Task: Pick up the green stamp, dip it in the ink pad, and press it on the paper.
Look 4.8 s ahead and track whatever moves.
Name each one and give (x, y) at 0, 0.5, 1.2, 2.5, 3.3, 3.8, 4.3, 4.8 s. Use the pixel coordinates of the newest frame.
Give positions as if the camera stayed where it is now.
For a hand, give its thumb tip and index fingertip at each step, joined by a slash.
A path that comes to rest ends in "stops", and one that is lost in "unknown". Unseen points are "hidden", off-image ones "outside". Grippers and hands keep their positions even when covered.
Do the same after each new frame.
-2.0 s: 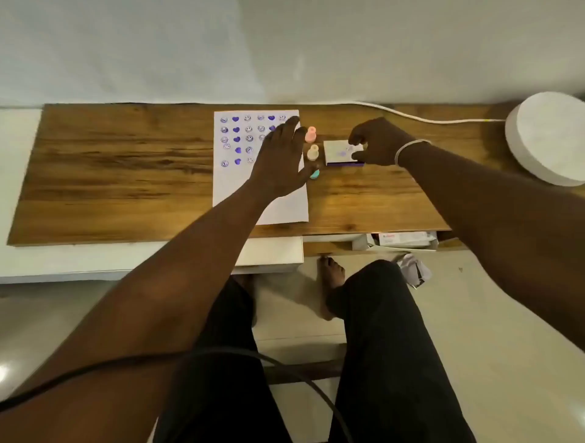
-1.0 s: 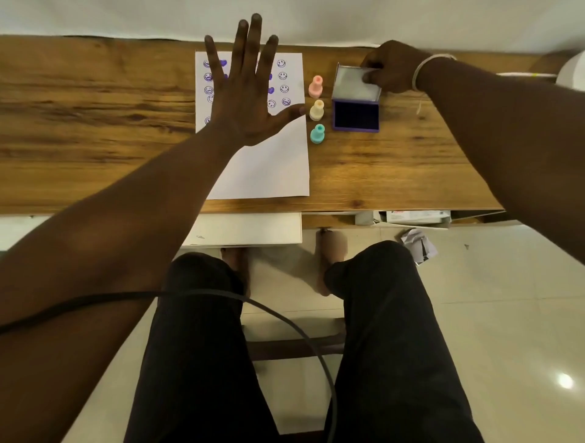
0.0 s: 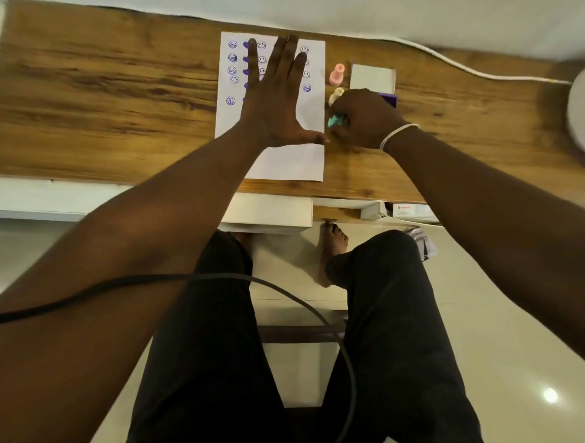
green stamp: (335, 121) (347, 95) (374, 102) (371, 102) (369, 101) (374, 93) (237, 105) (226, 104)
yellow-green smiley stamp cap: hidden (340, 97) (365, 102) (333, 136) stops
left hand: (332, 127)/(306, 49) (344, 118)/(339, 86) (370, 108)/(370, 90) (325, 131)/(305, 110) (318, 144)/(296, 116) (241, 130)/(198, 37) (233, 143)/(197, 54) (242, 150)/(216, 76)
right hand: (333, 125)/(332, 111) (352, 94)/(344, 93) (379, 102)/(366, 100) (372, 100)/(378, 93) (368, 106)/(373, 97) (377, 93)/(381, 86) (234, 110)/(239, 101) (220, 102)/(230, 91)

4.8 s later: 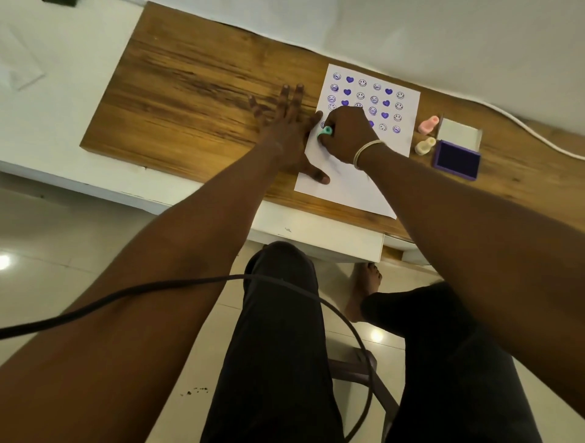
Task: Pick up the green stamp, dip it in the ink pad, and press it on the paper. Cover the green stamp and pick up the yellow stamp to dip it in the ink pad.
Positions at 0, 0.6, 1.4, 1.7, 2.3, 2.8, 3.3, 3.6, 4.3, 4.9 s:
green stamp: (326, 132) (368, 119) (379, 129) (412, 118) (398, 138) (397, 137) (396, 135) (476, 92) (482, 157) (472, 177)
left hand: (332, 176)/(320, 104) (330, 179)/(319, 105) (331, 179)/(320, 105) (331, 179)/(319, 106) (330, 179)/(318, 105) (331, 180)/(318, 107) (329, 183)/(318, 108) (332, 182)/(322, 104) (413, 180)/(402, 148) (426, 183)/(425, 174)
right hand: (322, 129)/(329, 121) (359, 121)/(372, 115) (373, 129)/(384, 124) (406, 122)/(417, 116) (392, 140)/(401, 129) (395, 138)/(403, 128) (393, 133)/(403, 128) (471, 92)/(475, 90) (480, 158)/(483, 153) (471, 178)/(475, 170)

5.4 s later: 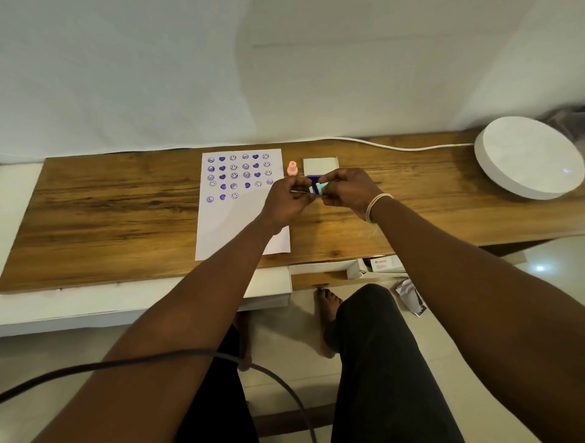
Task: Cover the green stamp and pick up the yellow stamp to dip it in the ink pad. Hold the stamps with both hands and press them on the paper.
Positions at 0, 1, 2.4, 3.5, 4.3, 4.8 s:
green stamp: (321, 187) (307, 191) (296, 204) stops
pale yellow stamp: (294, 185) (294, 185) (294, 185) (309, 162) (324, 180) (325, 184)
orange-faced cream stamp cap: hidden hidden hidden (304, 162) (267, 191) (251, 193)
left hand: (314, 198)/(309, 184) (306, 199)/(302, 183) (274, 209)/(257, 191) (309, 164)/(304, 150) (272, 195)/(263, 188) (258, 197)/(250, 196)
right hand: (322, 190)/(318, 185) (306, 193)/(305, 189) (296, 179)/(304, 176) (314, 162)/(305, 160) (322, 179)/(322, 173) (322, 184)/(321, 182)

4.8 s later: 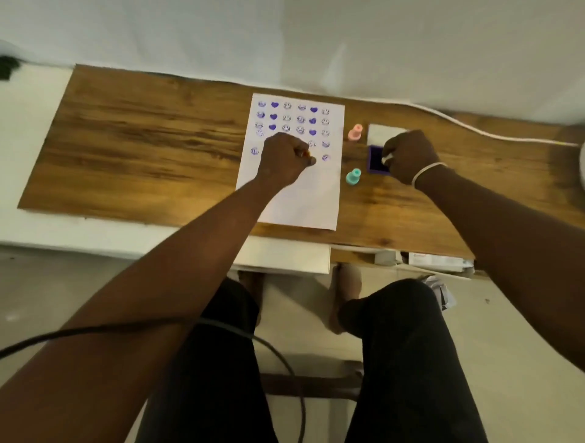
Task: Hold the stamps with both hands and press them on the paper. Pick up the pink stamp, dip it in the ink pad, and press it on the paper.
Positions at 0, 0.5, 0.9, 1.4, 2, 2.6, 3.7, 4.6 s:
pale yellow stamp: (387, 159) (361, 122) (312, 139) (312, 149) (310, 154) (323, 116) (356, 130) (359, 155)
orange-faced cream stamp cap: (306, 153) (287, 161) (287, 167) (286, 169) (286, 167) (285, 158) (353, 130) hidden
left hand: (314, 160)/(303, 157) (296, 170)/(286, 158) (295, 171)/(284, 162) (294, 170)/(283, 159) (294, 169)/(282, 159) (295, 161)/(285, 152) (356, 140)/(350, 123) (300, 174)/(265, 122)
right hand: (388, 159)/(386, 156) (358, 125)/(355, 121) (305, 145)/(311, 137) (307, 151)/(311, 141) (308, 153)/(314, 143) (325, 116)/(329, 112) (365, 135)/(357, 129) (363, 151)/(362, 139)

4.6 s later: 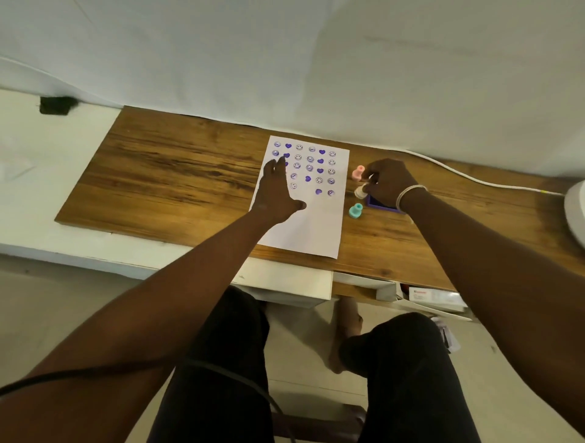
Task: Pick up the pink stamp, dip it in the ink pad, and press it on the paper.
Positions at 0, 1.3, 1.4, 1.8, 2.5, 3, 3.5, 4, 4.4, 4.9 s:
pink stamp: (358, 173) (356, 175) (355, 173) (378, 133) (405, 160) (398, 186) (389, 196) (386, 197) (385, 199) (378, 153)
yellow-faced pink stamp cap: hidden hidden hidden (371, 132) (402, 159) (339, 163) (309, 171) (306, 177) (301, 175) (287, 177)
left hand: (308, 204)/(280, 160) (323, 197)/(300, 155) (322, 191)/(299, 154) (358, 149)/(350, 129) (404, 159)/(403, 149) (341, 166)/(338, 157) (306, 173)/(305, 165) (308, 178)/(303, 171) (295, 178)/(296, 169) (284, 180)/(282, 167)
right hand: (365, 188)/(364, 178) (356, 176)/(353, 168) (357, 172)/(355, 165) (383, 128)/(375, 126) (415, 159)/(408, 155) (397, 186)/(402, 176) (390, 193)/(392, 188) (387, 195)/(387, 193) (385, 197)/(387, 195) (373, 152)/(384, 146)

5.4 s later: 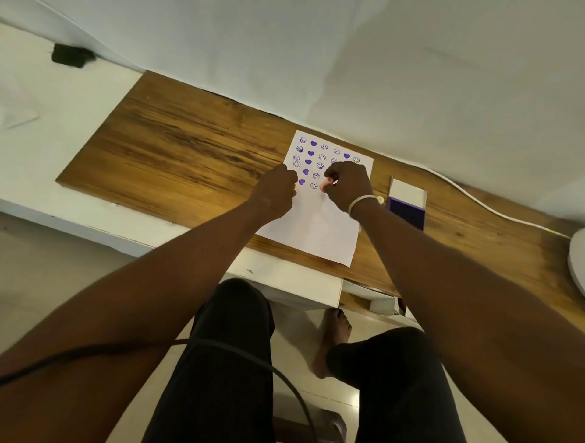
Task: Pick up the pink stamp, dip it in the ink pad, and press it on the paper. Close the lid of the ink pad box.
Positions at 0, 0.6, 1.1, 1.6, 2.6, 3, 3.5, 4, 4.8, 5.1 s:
pink stamp: (326, 185) (328, 186) (326, 189) (325, 188) (406, 167) (402, 165) (403, 160) (389, 175) (381, 186) (381, 186)
yellow-faced pink stamp cap: (296, 185) hidden hidden hidden (379, 163) (395, 164) (397, 159) hidden hidden hidden
left hand: (294, 188)/(294, 174) (288, 186)/(287, 173) (287, 186)/(286, 172) (286, 182)/(284, 173) (382, 163)/(375, 156) (395, 165)/(391, 161) (400, 164)/(396, 150) (357, 207)/(348, 169) (407, 240)/(409, 208) (404, 252)/(403, 232)
right hand: (327, 182)/(328, 175) (328, 184)/(329, 177) (325, 193)/(325, 183) (327, 193)/(324, 185) (410, 170)/(403, 165) (407, 167)/(401, 158) (407, 162)/(398, 158) (384, 174)/(392, 168) (433, 190)/(431, 184) (427, 191)/(427, 187)

